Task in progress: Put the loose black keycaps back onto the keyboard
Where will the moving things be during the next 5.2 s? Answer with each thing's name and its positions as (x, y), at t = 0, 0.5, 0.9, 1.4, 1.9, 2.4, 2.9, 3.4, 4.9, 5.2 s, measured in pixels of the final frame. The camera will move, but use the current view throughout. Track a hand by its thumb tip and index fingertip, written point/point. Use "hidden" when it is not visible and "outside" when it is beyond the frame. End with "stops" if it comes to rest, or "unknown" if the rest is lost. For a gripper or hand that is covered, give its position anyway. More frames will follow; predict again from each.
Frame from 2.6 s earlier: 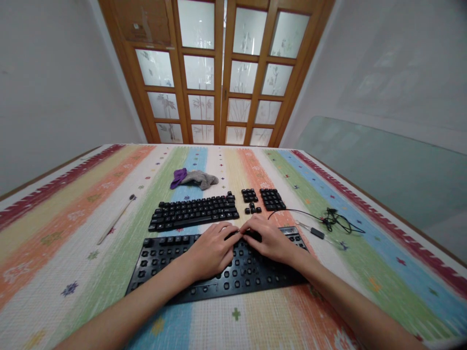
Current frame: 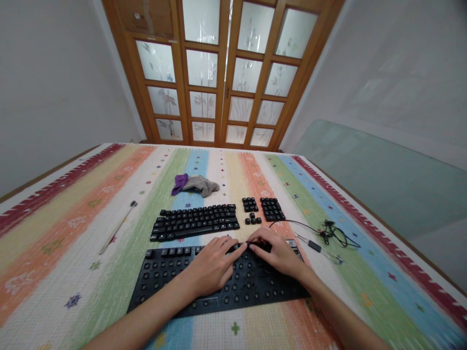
black keycap: (163, 212) (163, 212) (163, 212) (163, 212) (163, 212) (163, 212) (163, 212) (163, 212) (140, 229) (141, 262)
left hand: (230, 264)/(247, 248) (231, 265)/(248, 249) (232, 265)/(246, 248) (233, 266)/(247, 249) (234, 272)/(245, 251) (240, 297)/(244, 263) (149, 243)/(158, 230) (147, 220)/(150, 215) (138, 236)/(140, 232) (136, 271)/(140, 264)
right hand: (252, 246)/(249, 245) (253, 247)/(248, 246) (252, 248)/(248, 246) (253, 248)/(248, 246) (253, 248)/(248, 243) (252, 252)/(241, 250) (261, 245)/(250, 243) (262, 240)/(256, 245) (260, 243)/(254, 248) (260, 243)/(254, 248)

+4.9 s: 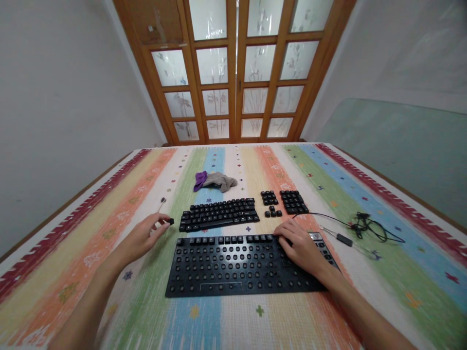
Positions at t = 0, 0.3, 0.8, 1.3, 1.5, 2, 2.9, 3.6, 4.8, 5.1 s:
black keycap: (171, 221) (174, 248) (175, 250) (177, 249) (177, 249) (178, 251) hidden (179, 249) hidden hidden
black keycap: hidden hidden hidden hidden hidden (192, 208) (192, 208) (190, 207) (188, 230) (184, 248)
left hand: (170, 226)/(171, 223) (171, 255)/(173, 250) (173, 256)/(178, 251) (170, 256)/(179, 251) (164, 256)/(179, 249) (181, 248)/(176, 256) (181, 247)/(182, 241) (190, 208)/(192, 206) (189, 232)/(189, 233) (185, 250)/(184, 252)
right hand: (281, 235)/(274, 240) (281, 234)/(275, 239) (280, 235)/(276, 239) (281, 235)/(275, 239) (281, 235)/(275, 239) (281, 235)/(275, 240) (281, 236)/(275, 240) (281, 235)/(275, 240) (216, 238)/(209, 234) (191, 256)/(188, 254)

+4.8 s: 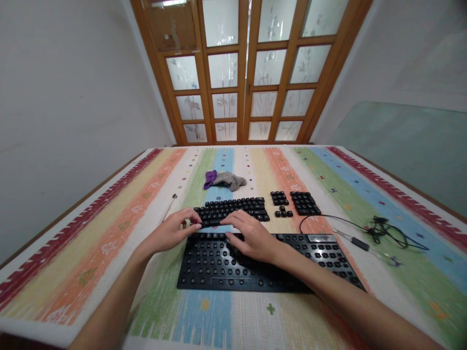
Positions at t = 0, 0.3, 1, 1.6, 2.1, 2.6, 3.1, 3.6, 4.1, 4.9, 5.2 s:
black keycap: (200, 224) (196, 241) (195, 242) (195, 242) (195, 241) hidden hidden hidden hidden hidden hidden
black keycap: hidden hidden hidden (206, 204) (206, 204) (206, 204) (207, 204) (205, 200) (195, 224) (198, 244) (198, 244)
left hand: (201, 226)/(201, 227) (197, 243)/(196, 245) (193, 243)/(195, 246) (194, 242)/(193, 245) (195, 242)/(193, 244) (196, 242)/(193, 241) (195, 243)/(192, 241) (196, 244)/(192, 244) (193, 245)/(193, 239) (198, 248)/(200, 244) (198, 248)/(201, 244)
right hand: (228, 233)/(221, 228) (202, 250)/(200, 247) (195, 249)/(198, 248) (195, 248)/(200, 247) (196, 248)/(203, 251) (198, 239)/(202, 241) (208, 203)/(208, 205) (207, 202)/(205, 203) (197, 223)/(198, 216) (201, 247)/(202, 247) (201, 246)/(202, 249)

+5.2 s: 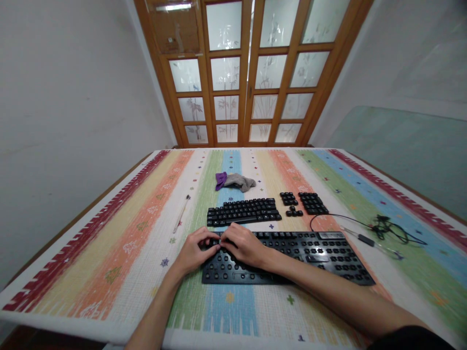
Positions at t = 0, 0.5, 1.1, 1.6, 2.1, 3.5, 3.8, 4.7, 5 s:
black keycap: hidden (225, 204) (225, 204) (225, 204) (224, 203) (225, 241) stops
right hand: (221, 244)/(222, 247) (226, 248)/(222, 249) (224, 245)/(222, 248) (228, 202)/(227, 205) (226, 203)/(224, 205) (229, 245)/(225, 242) stops

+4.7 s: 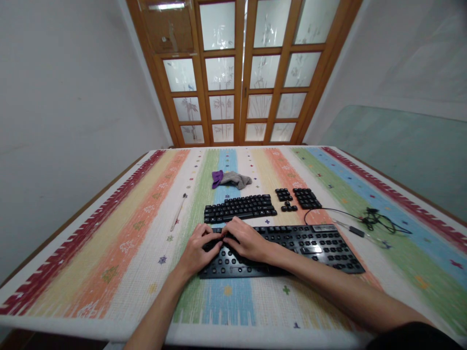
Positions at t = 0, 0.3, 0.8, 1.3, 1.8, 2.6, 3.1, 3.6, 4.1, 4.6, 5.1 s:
black keycap: hidden hidden (228, 200) (228, 200) (228, 200) (228, 200) (227, 200) (227, 199) (230, 203) (231, 235) (231, 234)
left hand: (220, 241)/(223, 238) (220, 240)/(223, 238) (221, 240)/(224, 237) (220, 240)/(224, 241) (222, 240)/(221, 247) (217, 235)/(219, 235) (215, 234)/(218, 233) (215, 233)/(218, 233) (215, 234)/(219, 234) (218, 236)/(222, 235) (222, 232)/(225, 229)
right hand: (225, 240)/(223, 240) (225, 238)/(224, 240) (226, 238)/(224, 240) (228, 244)/(225, 244) (228, 257)/(221, 242) (229, 202)/(227, 203) (227, 199)/(226, 201) (226, 200)/(225, 201) (229, 206)/(227, 204) (231, 241)/(228, 238) (231, 239)/(229, 236)

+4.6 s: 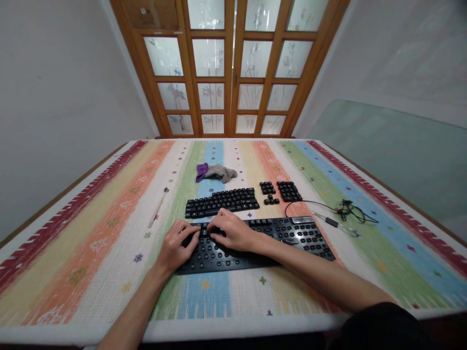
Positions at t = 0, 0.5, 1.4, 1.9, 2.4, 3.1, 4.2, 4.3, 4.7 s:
black keycap: hidden hidden (214, 193) (214, 193) (214, 193) (210, 191) (215, 229) stops
left hand: (198, 232)/(202, 231) (201, 227)/(205, 225) (207, 232)/(209, 235) (208, 233)/(210, 235) (209, 230)/(216, 225) (209, 230)/(213, 226) (209, 234)/(217, 232) (209, 235)/(218, 233) (210, 235)/(215, 237)
right hand: (211, 236)/(208, 233) (211, 234)/(209, 231) (215, 242)/(209, 238) (214, 245)/(211, 241) (215, 196)/(214, 198) (213, 192)/(211, 192) (219, 233)/(217, 234) (220, 233)/(218, 234) (220, 233)/(220, 238)

